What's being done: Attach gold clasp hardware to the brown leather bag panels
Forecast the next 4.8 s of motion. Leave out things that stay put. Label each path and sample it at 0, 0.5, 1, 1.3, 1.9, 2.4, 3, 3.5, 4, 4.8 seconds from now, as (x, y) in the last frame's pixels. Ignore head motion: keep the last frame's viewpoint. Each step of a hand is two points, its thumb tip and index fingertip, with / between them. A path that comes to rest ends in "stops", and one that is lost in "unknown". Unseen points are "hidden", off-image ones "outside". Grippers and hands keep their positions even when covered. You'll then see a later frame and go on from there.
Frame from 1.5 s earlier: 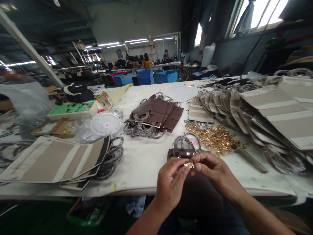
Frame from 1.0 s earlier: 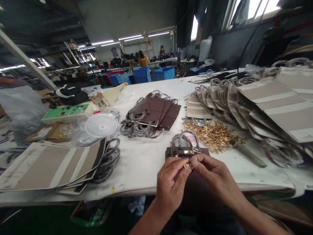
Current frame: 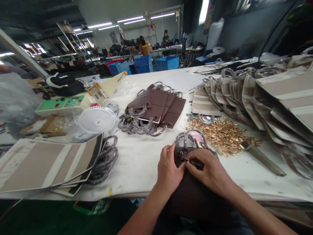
gold clasp: (188, 161) (206, 156) (202, 156) (200, 155) (197, 156) stops
left hand: (182, 162)/(176, 144) (186, 152)/(186, 147) (178, 146)/(192, 151) (177, 146)/(189, 148) (177, 146)/(191, 149) (177, 147)/(193, 149) (177, 147)/(192, 149) (177, 148)/(193, 149) (177, 148)/(191, 148) (176, 148)/(189, 146)
right hand: (188, 163)/(188, 163) (207, 157)/(206, 156) (204, 159)/(200, 157) (202, 157)/(198, 156) (199, 158)/(195, 157) (200, 157)/(196, 157) (198, 158)/(196, 160) (195, 159)/(195, 159) stops

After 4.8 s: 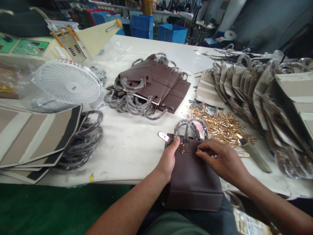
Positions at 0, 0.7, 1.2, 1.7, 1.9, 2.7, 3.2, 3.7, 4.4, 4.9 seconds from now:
brown leather bag panel with beige backing: (193, 174) (194, 174) (194, 174) (196, 170) (196, 169) (190, 170) (195, 166) (196, 166) (200, 179) hidden
left hand: (179, 137)/(194, 137) (180, 137)/(195, 137) (180, 139)/(192, 139) (180, 136)/(192, 138) (181, 138)/(190, 138) (181, 140)/(190, 140) (180, 136)/(190, 138) (185, 139)/(189, 140) (189, 142)/(196, 143) unknown
right hand: (199, 151)/(198, 152) (198, 152)/(193, 151) (200, 154)/(200, 154) (200, 152)/(200, 152) (201, 152)/(202, 153) (201, 150)/(202, 154) (201, 150)/(200, 150) (201, 149)/(198, 149) (205, 151)/(201, 143) unknown

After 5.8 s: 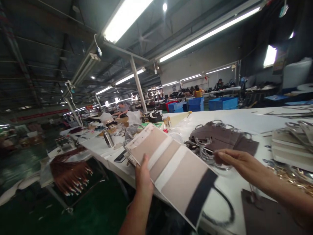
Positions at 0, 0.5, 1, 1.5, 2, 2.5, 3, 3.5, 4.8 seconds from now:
brown leather bag panel with beige backing: (171, 173) (162, 161) (156, 153) stops
brown leather bag panel: (267, 219) outside outside outside outside (301, 234) outside outside outside
gold clasp: hidden hidden hidden hidden outside outside outside (263, 201) (253, 198)
right hand: (219, 154)/(215, 158) (306, 195)/(312, 208) outside outside outside outside outside (262, 202)/(262, 201) (253, 200)/(254, 202)

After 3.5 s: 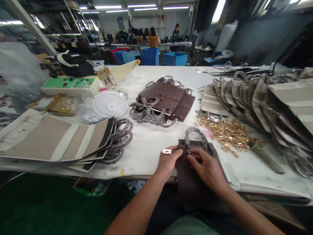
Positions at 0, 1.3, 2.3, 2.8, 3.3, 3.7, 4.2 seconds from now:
brown leather bag panel: (197, 180) (196, 181) (195, 177) (206, 173) (197, 175) (203, 177) (201, 178)
gold clasp: (189, 153) (182, 152) (183, 149) hidden hidden hidden hidden
gold clasp: hidden hidden (240, 148) (239, 148) (230, 146) (222, 145) (218, 151)
left hand: (183, 150)/(183, 147) (178, 150)/(181, 148) (178, 146)/(177, 144) (201, 147)/(206, 138) (215, 149)/(216, 150) (213, 144)/(210, 138) (209, 156)/(208, 139)
right hand: (188, 156)/(188, 153) (183, 155)/(183, 155) (194, 149)/(191, 149) (236, 150)/(233, 150) (205, 157)/(203, 157) (217, 146)/(214, 147) (218, 154)/(214, 153)

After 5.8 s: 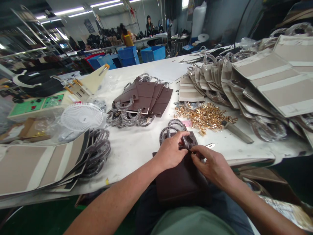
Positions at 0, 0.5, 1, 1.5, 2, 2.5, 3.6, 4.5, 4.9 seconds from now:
brown leather bag panel: (180, 175) (180, 178) (172, 193) (171, 189) stops
brown leather bag panel: hidden hidden (182, 150) (184, 155) (184, 159) (186, 157) (178, 160) (178, 162) (176, 162)
gold clasp: (190, 151) (190, 153) (180, 161) (171, 170) stops
gold clasp: hidden hidden (202, 132) (202, 131) (197, 136) (196, 136) (165, 144) (166, 148) (167, 148)
left hand: (185, 151)/(190, 134) (186, 153)/(195, 137) (160, 158)/(160, 152) (168, 153)/(162, 141) (167, 155)/(166, 150) (171, 148)/(170, 141) (159, 141)/(164, 139) stops
right hand: (194, 156)/(191, 153) (192, 154)/(189, 149) (167, 168)/(171, 162) (201, 135)/(202, 134) (200, 136)/(201, 137) (194, 138)/(197, 136) (170, 146)/(168, 148) (167, 150)/(169, 152) (166, 148)/(169, 149)

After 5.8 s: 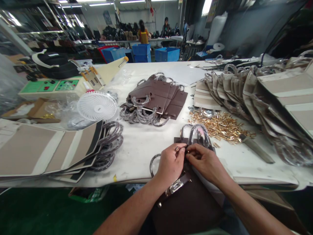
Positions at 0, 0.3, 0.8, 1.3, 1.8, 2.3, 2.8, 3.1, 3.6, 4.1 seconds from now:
brown leather bag panel: (202, 172) (201, 172) (201, 170) (199, 167) (202, 161) (211, 163) (208, 164) (209, 163) (212, 164) (211, 168)
gold clasp: hidden hidden hidden (220, 142) (219, 140) (226, 146) (224, 146) (223, 146) (221, 145) (222, 153)
left hand: (183, 147)/(188, 144) (181, 147)/(186, 144) (183, 146)/(189, 144) (185, 147)/(181, 139) (183, 145)/(178, 137) (207, 145)/(212, 139) (213, 145)/(212, 147) (235, 138)/(227, 142) (220, 142)/(215, 138) (209, 157)/(205, 145)
right hand: (187, 154)/(186, 153) (187, 154)/(186, 152) (186, 151)/(187, 145) (194, 148)/(194, 146) (216, 142)/(217, 142) (222, 148)/(218, 148) (209, 154)/(202, 151) (206, 153)/(200, 146) (218, 150)/(213, 144) (219, 155)/(214, 150)

